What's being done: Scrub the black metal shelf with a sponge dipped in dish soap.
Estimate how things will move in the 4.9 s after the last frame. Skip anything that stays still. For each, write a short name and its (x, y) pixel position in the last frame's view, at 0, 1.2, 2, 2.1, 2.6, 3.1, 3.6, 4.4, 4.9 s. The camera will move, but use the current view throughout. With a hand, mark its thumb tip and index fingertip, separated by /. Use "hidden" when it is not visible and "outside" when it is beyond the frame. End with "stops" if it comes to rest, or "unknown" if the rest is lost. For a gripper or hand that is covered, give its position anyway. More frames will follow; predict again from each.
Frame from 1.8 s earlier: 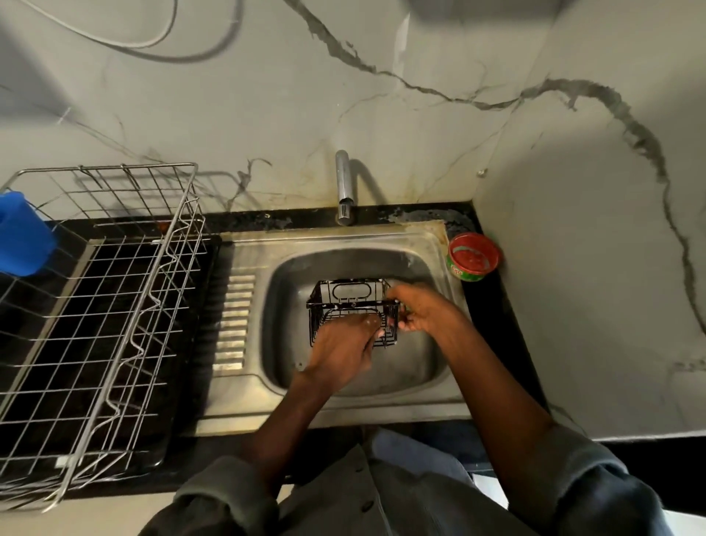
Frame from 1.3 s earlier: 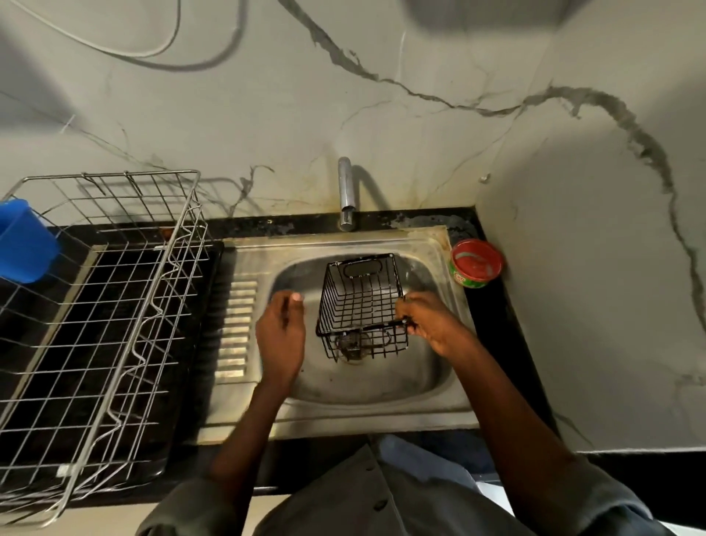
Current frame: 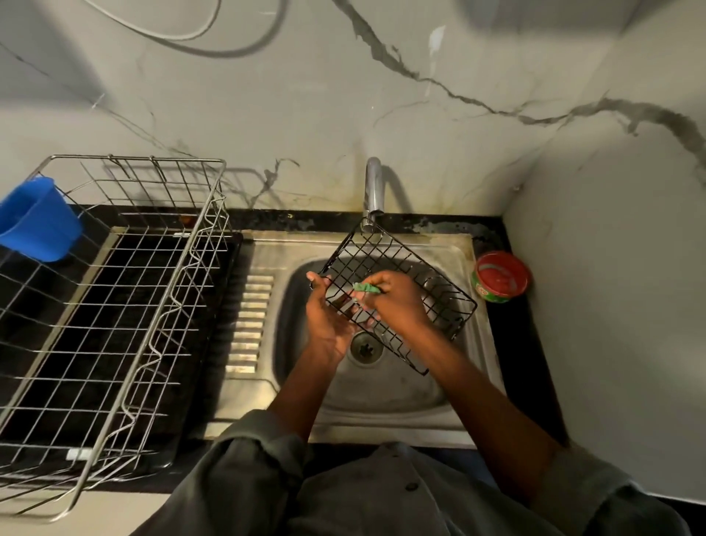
black wire shelf basket: (399, 295) (411, 316) (391, 305) (394, 303) (375, 299) (370, 300) (379, 299) (362, 290) (399, 324)
green scrub sponge: (367, 290) (342, 296) (340, 300) (338, 301) (340, 323) (364, 345) (371, 355) (386, 356) (382, 315)
left hand: (324, 272)/(343, 281) (323, 276)/(350, 287) (305, 274)/(343, 280) (309, 269)/(343, 274) (291, 267)/(325, 274) (287, 270)/(316, 287) (297, 265)/(325, 270) (284, 266)/(311, 271) (317, 267)/(354, 281)
right hand: (358, 297)/(362, 285) (346, 299)/(344, 290) (346, 307)/(350, 298) (344, 309)/(345, 303) (345, 334)/(342, 332) (373, 339)/(375, 339) (377, 356)/(378, 354) (393, 342)/(394, 336) (341, 304)/(336, 297)

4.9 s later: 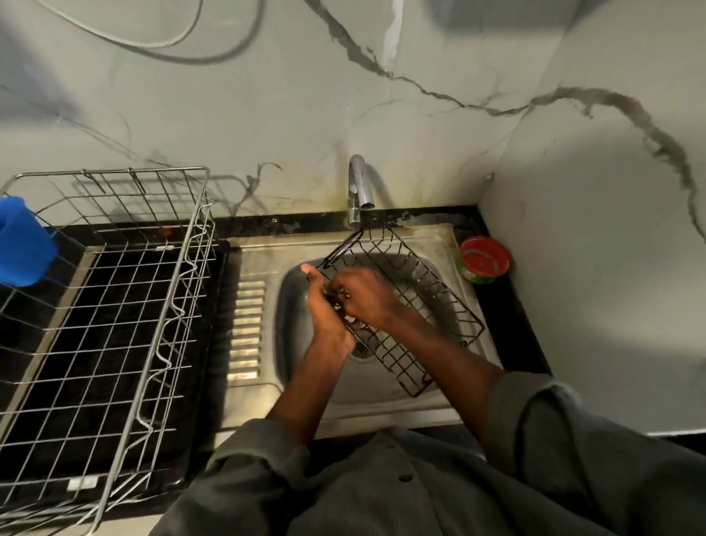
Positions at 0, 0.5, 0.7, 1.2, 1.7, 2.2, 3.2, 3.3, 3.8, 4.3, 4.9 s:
black wire shelf basket: (400, 309) (394, 319) (394, 320) (401, 324) (401, 323) (407, 311) (386, 300) (385, 297) (373, 292) (376, 298) (362, 294)
green scrub sponge: (380, 305) (373, 269) (377, 275) (368, 292) (368, 288) (365, 298) (360, 317) (359, 326) (375, 319) (376, 354) (385, 354)
left hand: (317, 262)/(351, 274) (323, 257)/(349, 275) (324, 261)/(348, 278) (344, 257)/(365, 285) (345, 259)/(368, 279) (339, 258)/(363, 276) (316, 259)/(351, 274) (316, 258)/(345, 275) (308, 254)/(328, 269) (307, 262)/(325, 275) (289, 264)/(304, 279)
right hand: (341, 297)/(335, 292) (373, 289)/(373, 276) (377, 294)/(386, 277) (374, 299)/(373, 289) (366, 285)/(367, 272) (357, 305)/(347, 295) (372, 324)/(365, 323) (373, 331)/(367, 331) (386, 321)/(381, 320) (389, 352)/(386, 352) (392, 339)/(390, 334)

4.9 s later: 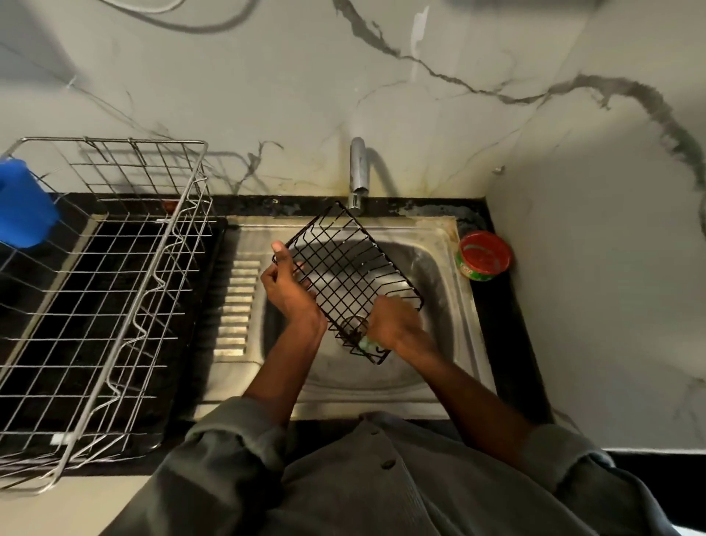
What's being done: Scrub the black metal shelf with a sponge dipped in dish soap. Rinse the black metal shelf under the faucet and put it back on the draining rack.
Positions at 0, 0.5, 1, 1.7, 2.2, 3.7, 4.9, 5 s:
black wire shelf basket: (349, 281) (344, 282) (375, 297) (378, 302) (380, 296) (357, 290) (371, 281) (377, 280)
green scrub sponge: (370, 343) (375, 325) (387, 289) (402, 242) (372, 270) (415, 305) (477, 254) (481, 249)
left hand: (272, 243)/(292, 261) (278, 233)/(289, 255) (350, 233)/(347, 250) (362, 227)/(345, 246) (350, 239)/(341, 251) (333, 237)/(303, 252) (335, 245)/(315, 261) (338, 246)/(328, 257)
right hand: (377, 328)/(376, 323) (380, 320)/(375, 314) (353, 248)/(349, 247) (403, 257)/(404, 248) (376, 278)/(374, 273) (425, 303)/(424, 298) (499, 249)/(494, 255) (498, 250)/(498, 251)

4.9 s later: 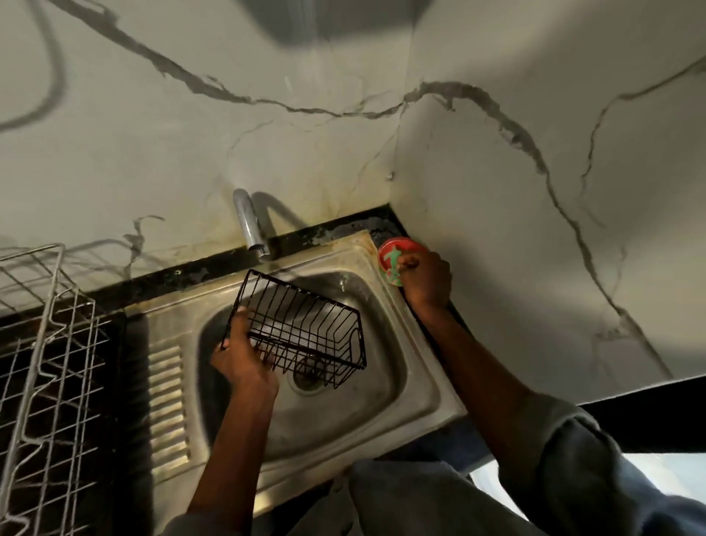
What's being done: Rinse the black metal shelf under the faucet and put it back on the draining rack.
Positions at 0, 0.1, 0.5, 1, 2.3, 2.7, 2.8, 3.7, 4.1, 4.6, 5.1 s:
black wire shelf basket: (300, 329) (305, 325) (308, 322) (301, 325) (309, 303) (291, 303) (281, 306) (315, 295) (286, 302) (267, 315) (297, 307)
left hand: (247, 310)/(235, 328) (251, 309)/(248, 320) (264, 301)/(250, 308) (278, 299)/(271, 295) (283, 264)/(295, 275) (259, 275)/(275, 278) (235, 286)/(258, 282) (280, 285)/(273, 257) (248, 311)/(233, 282) (217, 305)/(210, 284) (255, 276)/(259, 258)
right hand: (409, 256)/(408, 261) (410, 255)/(411, 255) (361, 254)/(360, 258) (315, 280)/(307, 279) (318, 261)/(308, 274) (306, 250)/(294, 267) (295, 256)/(283, 271) (333, 252)/(313, 262) (307, 255)/(304, 264) (298, 275)/(293, 282) (323, 265)/(322, 283)

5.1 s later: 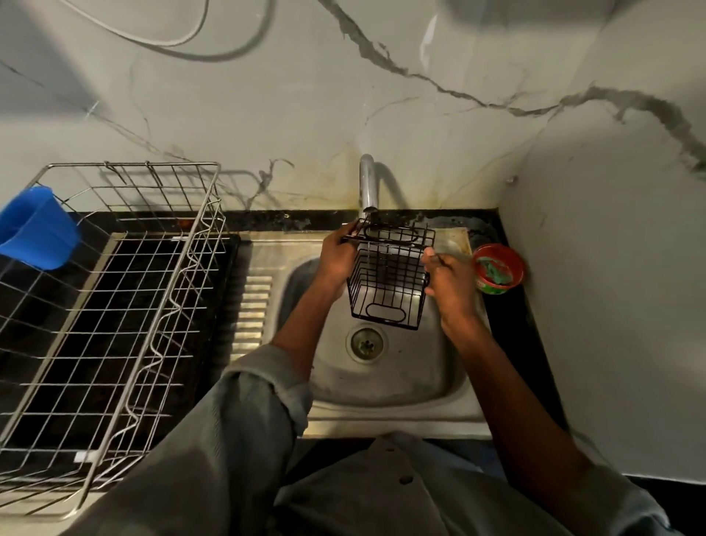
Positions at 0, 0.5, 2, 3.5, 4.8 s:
black wire shelf basket: (388, 276) (380, 282) (400, 269) (335, 288) (377, 276)
left hand: (359, 237)/(367, 222) (347, 245)/(357, 230) (343, 255)/(353, 251) (313, 263)/(319, 259) (389, 219)/(390, 242)
right hand: (426, 245)/(419, 262) (393, 268)/(422, 229) (385, 274)/(433, 243) (357, 218)/(350, 216) (393, 247)/(392, 241)

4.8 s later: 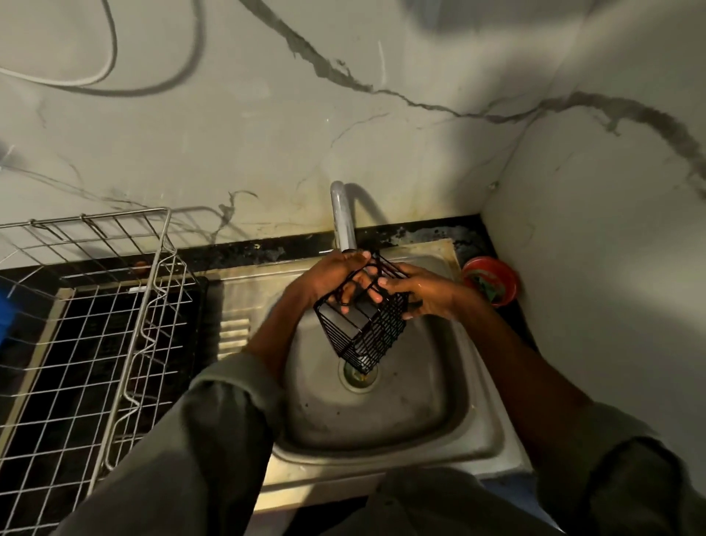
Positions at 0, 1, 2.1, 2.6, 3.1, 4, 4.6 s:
black wire shelf basket: (364, 315) (406, 290) (398, 299) (400, 319) (394, 314) (384, 317) (373, 317)
left hand: (370, 250)/(374, 273) (351, 278)/(363, 276) (349, 288)/(354, 272) (347, 303)/(350, 283) (350, 299)/(358, 285) (386, 296)/(351, 260) (356, 295)/(348, 266)
right hand: (378, 283)/(376, 274) (428, 261)/(444, 267) (407, 275)/(431, 281) (398, 287)/(412, 308) (382, 290)/(385, 298) (378, 336)/(366, 314) (404, 282)/(395, 290)

